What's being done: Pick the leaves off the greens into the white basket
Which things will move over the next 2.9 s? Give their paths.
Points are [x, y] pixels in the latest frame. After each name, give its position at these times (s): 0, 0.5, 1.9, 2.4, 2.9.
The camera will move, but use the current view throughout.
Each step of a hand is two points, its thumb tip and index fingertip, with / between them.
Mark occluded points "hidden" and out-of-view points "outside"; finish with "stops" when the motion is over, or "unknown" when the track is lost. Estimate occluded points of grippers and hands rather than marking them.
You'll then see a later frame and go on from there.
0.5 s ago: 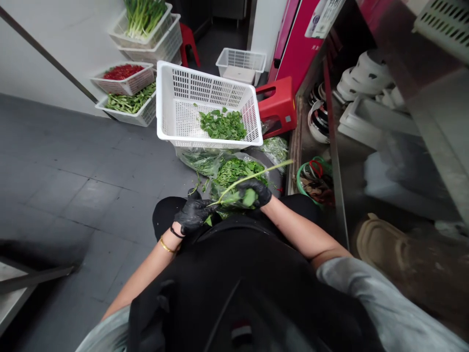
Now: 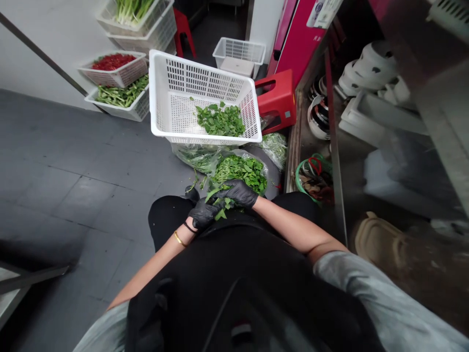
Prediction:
leafy green stalk: hidden hidden hidden [247, 172] [268, 144]
left hand: [225, 206]/[223, 196] [212, 182]/[215, 184] [187, 172]/[188, 171] [196, 177]/[198, 176] [218, 179]/[218, 174]
right hand: [216, 196]/[218, 194] [222, 178]/[222, 177] [225, 179]/[221, 175] [245, 168]/[244, 167] [263, 145]/[265, 149]

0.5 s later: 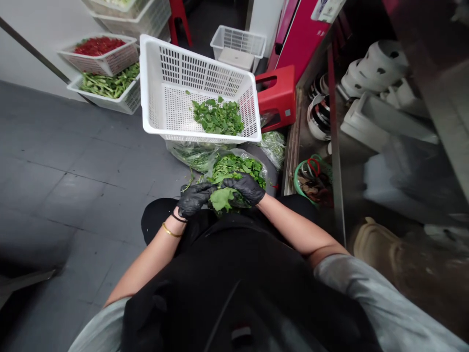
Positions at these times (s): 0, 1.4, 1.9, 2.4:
leafy green stalk: hidden hidden [246, 173] [271, 146]
left hand: [211, 186]/[214, 187] [183, 172]/[184, 171] [193, 178]/[195, 177] [218, 183]/[217, 176]
right hand: [222, 182]/[221, 181] [222, 178]/[219, 174] [244, 169]/[243, 167] [266, 147]/[268, 151]

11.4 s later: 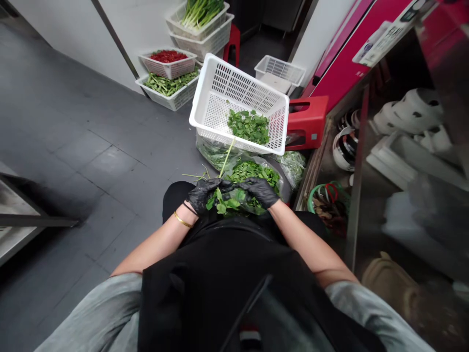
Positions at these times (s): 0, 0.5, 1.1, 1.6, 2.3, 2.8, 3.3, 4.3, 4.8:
leafy green stalk: [219, 186] [230, 190] [229, 189] [221, 196] [223, 200] [216, 197] [218, 190] hidden hidden
handful of picked green leaves: hidden hidden hidden hidden [250, 202] [266, 179] [243, 193] hidden hidden
left hand: [220, 183]/[223, 182] [227, 184]/[231, 184] [228, 196]/[229, 188] [223, 192]/[225, 187] [230, 198]/[228, 190] [222, 191]/[221, 186] [222, 189]/[224, 187] [193, 158]/[194, 159] [196, 153]/[200, 155]
right hand: [239, 185]/[242, 186] [224, 185]/[228, 185] [231, 184]/[233, 189] [242, 187]/[247, 190] [244, 188]/[244, 185] [257, 176]/[256, 179] [232, 184]/[238, 186] unknown

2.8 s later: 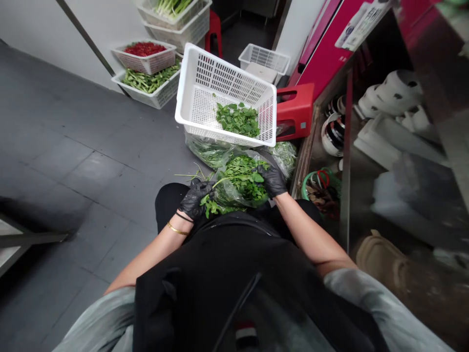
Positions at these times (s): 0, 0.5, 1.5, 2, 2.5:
handful of picked green leaves: [259, 173] [238, 189] hidden hidden hidden
left hand: [215, 189]/[215, 184] [216, 187]/[217, 185] [183, 158]/[184, 158] [185, 152]/[190, 154] [211, 169]/[213, 171]
right hand: [250, 170]/[249, 173] [225, 181]/[232, 182] unknown

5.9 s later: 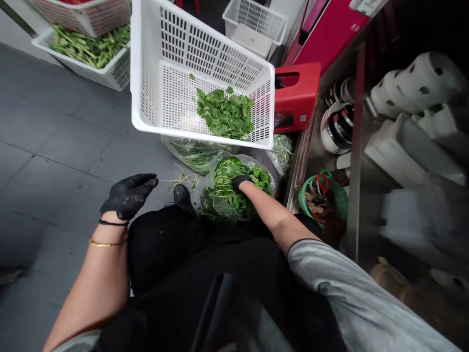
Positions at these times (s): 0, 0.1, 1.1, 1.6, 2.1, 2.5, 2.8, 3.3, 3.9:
leafy green stalk: hidden hidden [255, 180] [219, 241] [226, 259] [231, 250] [239, 237] [246, 240] [259, 237]
left hand: [158, 182]/[156, 178] [169, 191]/[168, 183] [233, 243]/[228, 226] [234, 237]/[231, 233] [237, 257]/[233, 250] [241, 248]/[230, 216] [231, 251]/[225, 237] [238, 271]/[233, 273] [219, 253]/[223, 255]
right hand: [227, 173]/[228, 170] [232, 183]/[233, 180] [251, 190]/[251, 188] [235, 229]/[233, 230] [250, 248]/[250, 242] [237, 233]/[236, 231] [242, 228]/[241, 223] [229, 248]/[230, 239] [268, 233]/[263, 237]

